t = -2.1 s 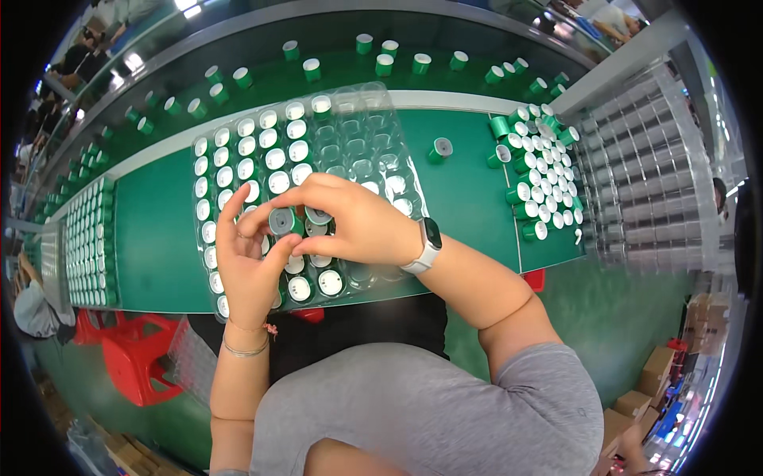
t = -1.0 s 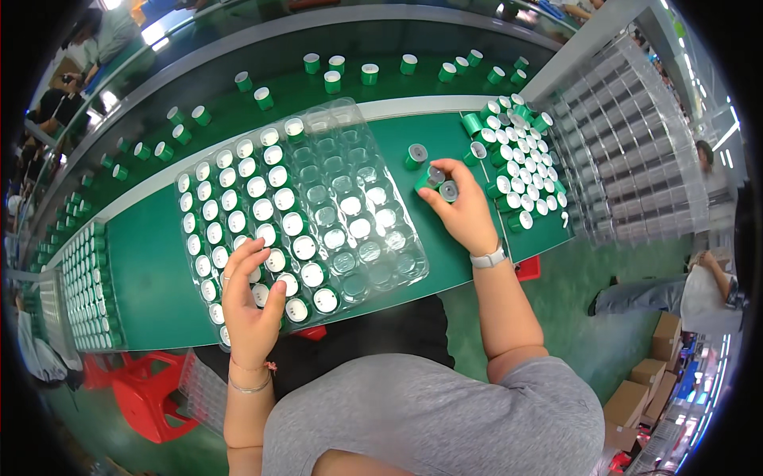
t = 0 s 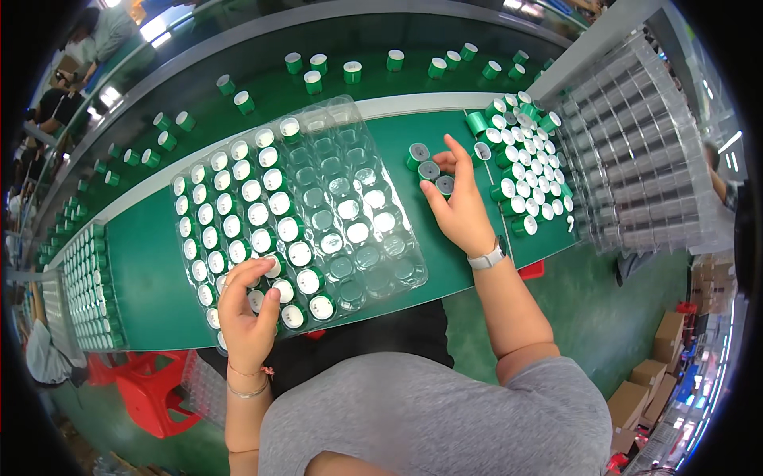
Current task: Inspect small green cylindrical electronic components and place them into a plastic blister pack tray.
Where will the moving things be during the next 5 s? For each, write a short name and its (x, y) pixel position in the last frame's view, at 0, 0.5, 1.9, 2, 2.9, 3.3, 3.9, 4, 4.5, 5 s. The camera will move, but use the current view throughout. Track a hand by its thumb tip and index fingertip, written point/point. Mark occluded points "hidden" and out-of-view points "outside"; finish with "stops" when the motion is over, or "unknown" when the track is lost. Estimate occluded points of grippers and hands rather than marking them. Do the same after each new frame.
green cylinder with grey end: (445, 186) (435, 204) stops
green cylinder with grey end: (417, 155) (417, 155) (360, 254) (354, 264) (408, 116) (413, 123) stops
green cylinder with white and grey ends: hidden hidden hidden hidden hidden hidden (423, 42) (423, 26) (279, 257) (279, 275)
green cylinder with white and grey ends: hidden hidden hidden hidden hidden hidden hidden hidden (318, 292) (335, 245)
left hand: (276, 291)/(268, 265) (277, 293)/(272, 268) (293, 290)/(288, 262) (301, 294)/(295, 261) (291, 293)/(266, 254) (286, 300)/(274, 270) (301, 297)/(295, 277) (305, 297)/(295, 277) (299, 304)/(260, 255) (291, 288)/(267, 258)
right hand: (424, 188)/(445, 140) (443, 157)/(452, 128) (354, 278)/(381, 241) (349, 295)/(373, 255) (397, 127)/(408, 104) (419, 67)/(438, 52) (415, 46)/(425, 36) (412, 28)/(425, 24) (274, 252)/(268, 254) (310, 227)/(319, 228)

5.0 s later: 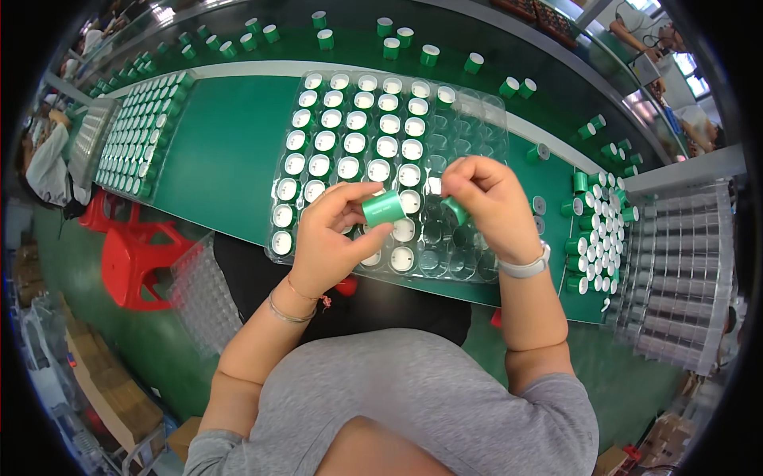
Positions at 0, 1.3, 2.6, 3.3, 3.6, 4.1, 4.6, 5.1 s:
green cylinder with white and grey ends: (383, 209) (382, 202) (379, 198) (380, 194) (372, 188) (372, 181) (376, 184) (444, 130)
green cylinder with white and grey ends: (454, 211) (418, 200) (411, 195) (411, 192) (440, 160) (445, 111) stops
left hand: (386, 227)/(381, 188) (378, 203)/(377, 191) (397, 226)/(384, 176) (395, 219)/(384, 171) (390, 210)/(375, 168) (375, 197)/(370, 160) (376, 198)/(374, 163) (368, 194)/(370, 164)
right hand: (443, 183)/(447, 188) (420, 201)/(413, 183) (424, 212)/(405, 174) (423, 209)/(404, 173) (445, 177)/(438, 134) (451, 118)/(449, 92) (391, 212)/(371, 161) (442, 151)/(441, 119)

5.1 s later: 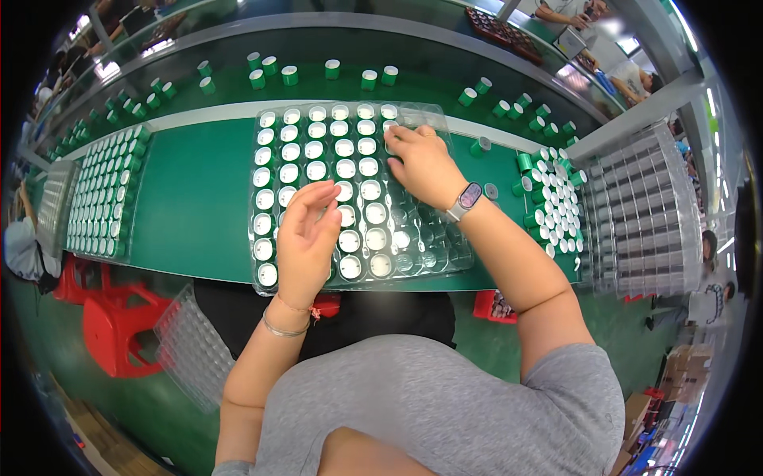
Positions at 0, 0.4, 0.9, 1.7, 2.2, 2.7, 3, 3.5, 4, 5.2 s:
green cylinder with white and grey ends: hidden hidden hidden (452, 100) (365, 201) (360, 191) (370, 195) (356, 210) (356, 209) (363, 197)
green cylinder with white and grey ends: hidden hidden hidden (445, 119) (426, 143) (406, 169) (407, 180) (389, 194) (388, 201) (393, 194)
left hand: (338, 214)/(334, 187) (332, 216)/(332, 188) (334, 220)/(338, 201) (363, 223)/(356, 197) (375, 223)/(357, 185) (367, 210)/(359, 179) (369, 217)/(359, 180) (356, 232)/(348, 194) (354, 229)/(350, 194) (359, 192)/(360, 198)
right hand: (393, 164)/(387, 135) (373, 153)/(380, 115) (491, 118)/(490, 94) (466, 107)/(443, 87) (373, 209)/(352, 189) (407, 186)/(397, 156) (405, 195)/(399, 168) (390, 213)/(377, 179) (387, 222)/(374, 189) (389, 180)/(396, 193)

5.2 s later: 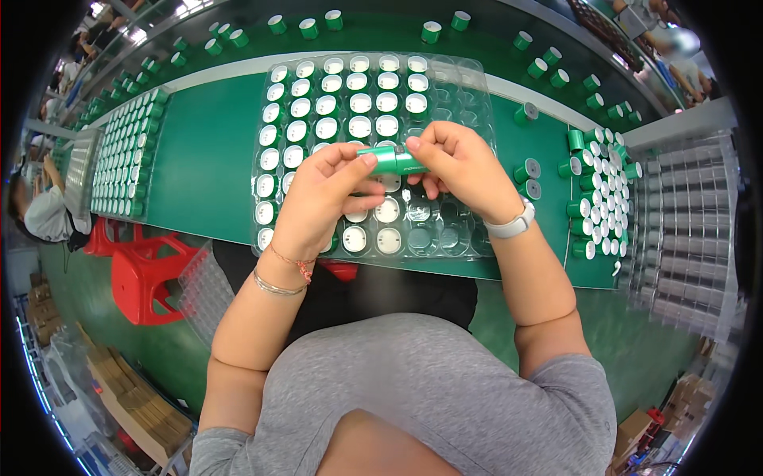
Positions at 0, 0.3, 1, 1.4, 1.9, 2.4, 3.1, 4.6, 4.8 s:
green cylinder with white and grey ends: (377, 161) (360, 159) (376, 175) (376, 176) (374, 175) (373, 170) (371, 165) (420, 152) (420, 152)
green cylinder with white and grey ends: (412, 159) (411, 139) (399, 167) (400, 169) (397, 166) (426, 131) hidden (422, 126) (422, 126)
left hand: (370, 155)/(375, 161) (368, 177)/(354, 126) (383, 196)/(372, 154) (384, 196)/(374, 155) (382, 196)/(369, 155) (372, 192)/(359, 151) (368, 187)/(360, 148) (358, 204)/(349, 156) (362, 204)/(366, 174)
right hand: (408, 143)/(418, 158) (411, 157)/(408, 123) (407, 186)/(384, 152) (404, 189)/(385, 152) (408, 185)/(387, 148) (429, 145)/(426, 115) (417, 158)/(418, 119) (488, 72)/(505, 35) (529, 67)/(559, 49)

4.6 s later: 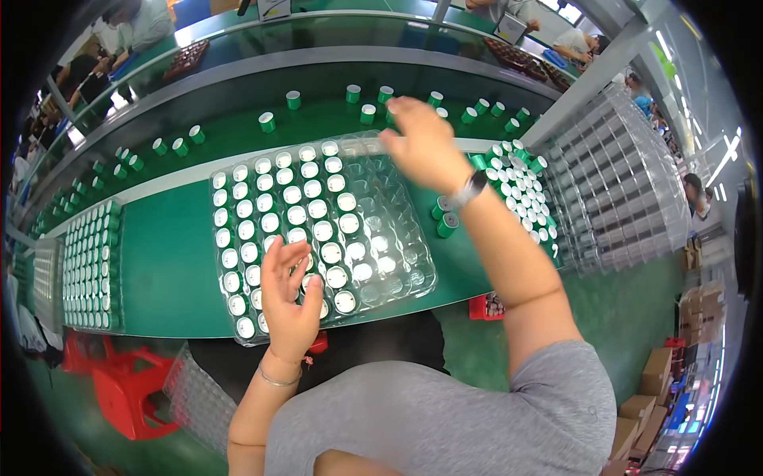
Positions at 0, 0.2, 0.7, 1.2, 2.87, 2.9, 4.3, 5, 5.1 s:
green cylinder with white and grey ends: hidden hidden (400, 83) (314, 260) (314, 254) (314, 254) (306, 233) (307, 249) (308, 249)
green cylinder with white and grey ends: hidden hidden (403, 102) (341, 284) (339, 239) (340, 239) (343, 214) (335, 237) (333, 238)
left hand: (312, 278)/(294, 242) (315, 278)/(311, 253) (319, 278)/(320, 261) (323, 278)/(309, 247) (322, 272)/(305, 239) (322, 272)/(305, 239) (312, 244)/(292, 219) (324, 257)/(304, 228) (327, 257)/(304, 229)
right hand: (387, 137)/(393, 101) (423, 116)/(446, 89) (397, 80)/(405, 71) (322, 264)/(308, 245) (345, 255)/(326, 227) (345, 254)/(326, 227) (345, 218)/(344, 206) (344, 253)/(319, 225) (345, 247)/(320, 223)

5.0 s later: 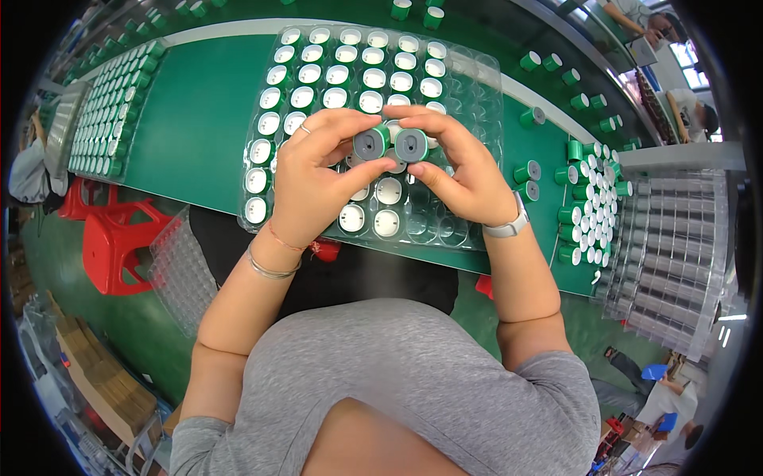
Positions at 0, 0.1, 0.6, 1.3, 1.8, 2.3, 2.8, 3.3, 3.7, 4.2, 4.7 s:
green cylinder with white and grey ends: (371, 144) (372, 144) (374, 149) (373, 145) (371, 144) (373, 144) (433, 178) hidden hidden hidden (425, 195)
green cylinder with white and grey ends: (411, 145) (408, 144) (406, 146) (405, 144) (473, 115) (425, 168) hidden hidden hidden hidden (430, 166)
green cylinder with grey end: (566, 175) (566, 175) (566, 175) (566, 175) (566, 175) (566, 175) (566, 175) (566, 175) (566, 175) (556, 172) (546, 145)
left hand: (387, 162)/(379, 119) (390, 164)/(377, 119) (393, 167)/(383, 124) (388, 164)/(382, 123) (388, 164)/(375, 124) (379, 164)/(372, 123) (413, 196)/(408, 138) (416, 140)/(435, 96) (463, 202)/(461, 121) (458, 194)/(479, 132) (421, 156)/(433, 120)
right hand: (413, 167)/(399, 123) (417, 162)/(402, 121) (418, 163)/(398, 123) (413, 163)/(397, 124) (460, 137)/(465, 82) (422, 202)/(426, 150) (430, 201)/(436, 149) (411, 230)/(423, 177) (528, 191)/(530, 180) (564, 187)/(561, 164) (550, 155)/(557, 133)

